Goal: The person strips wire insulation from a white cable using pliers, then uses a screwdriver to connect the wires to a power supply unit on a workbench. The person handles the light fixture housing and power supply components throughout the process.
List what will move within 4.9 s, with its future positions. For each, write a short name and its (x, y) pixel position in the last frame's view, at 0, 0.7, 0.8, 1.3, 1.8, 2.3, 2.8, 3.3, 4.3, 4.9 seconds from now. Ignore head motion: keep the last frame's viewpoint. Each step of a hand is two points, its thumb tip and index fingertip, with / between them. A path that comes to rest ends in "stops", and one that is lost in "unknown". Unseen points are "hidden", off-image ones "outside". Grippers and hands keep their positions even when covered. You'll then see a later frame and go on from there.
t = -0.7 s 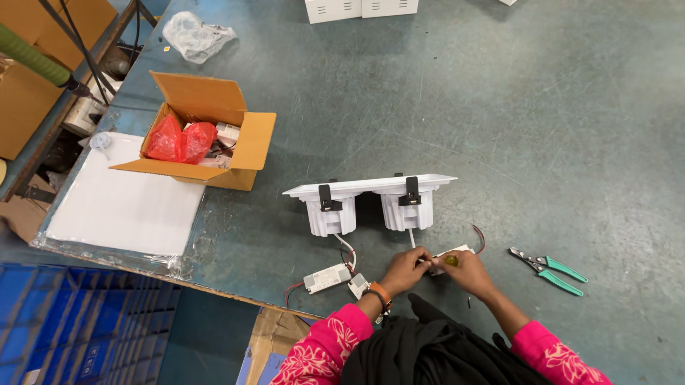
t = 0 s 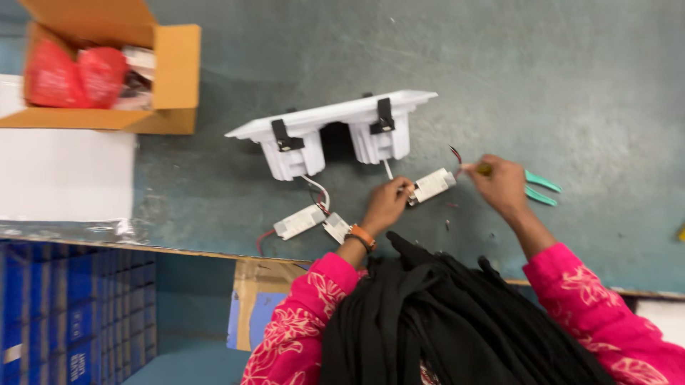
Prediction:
yellow-handled screwdriver: (481, 169) (426, 187) (429, 182) (426, 192) (437, 176) (423, 190) (425, 192) (422, 188) (408, 183) (407, 187)
white power supply unit with wires: (431, 186) (426, 184) (425, 182) (422, 188) (421, 192) stops
left hand: (411, 190)/(409, 188) (410, 193)/(407, 189) (409, 193)/(406, 190) (409, 193)/(406, 191) (405, 194)/(402, 194) stops
right hand: (464, 170)/(475, 170) (420, 188)/(423, 193) (421, 189)/(423, 198) (422, 197)/(419, 187) (429, 178)/(432, 176) (421, 207)/(411, 184) (421, 209)/(412, 187) (423, 206)/(412, 183) (429, 189)/(437, 175) (422, 190)/(434, 176)

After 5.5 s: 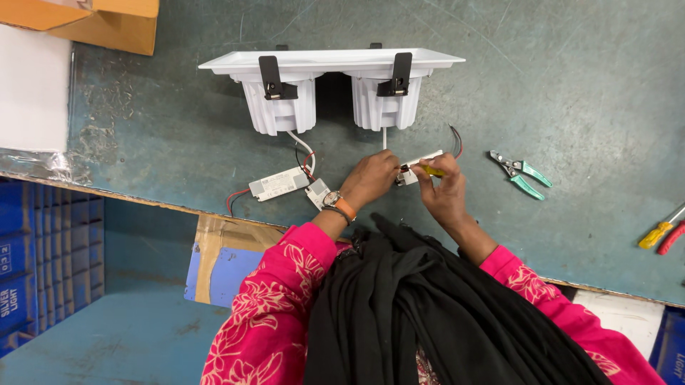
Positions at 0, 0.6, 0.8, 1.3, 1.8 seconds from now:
white twin-lamp light fixture: (333, 80) (333, 80) (333, 80) (365, 58) hidden
yellow-handled screwdriver: (428, 169) (511, 150) (513, 144) (486, 150) (486, 150)
white power supply unit with wires: (420, 168) (425, 163) (425, 164) (430, 163) (377, 193)
left hand: (398, 171)/(394, 170) (391, 172)/(399, 158) (312, 105)/(296, 80) (336, 51)/(311, 38) unknown
right hand: (415, 167)/(436, 161) (481, 152)/(505, 133) (515, 149)/(518, 130) (440, 163)/(428, 140) (389, 169)/(394, 135)

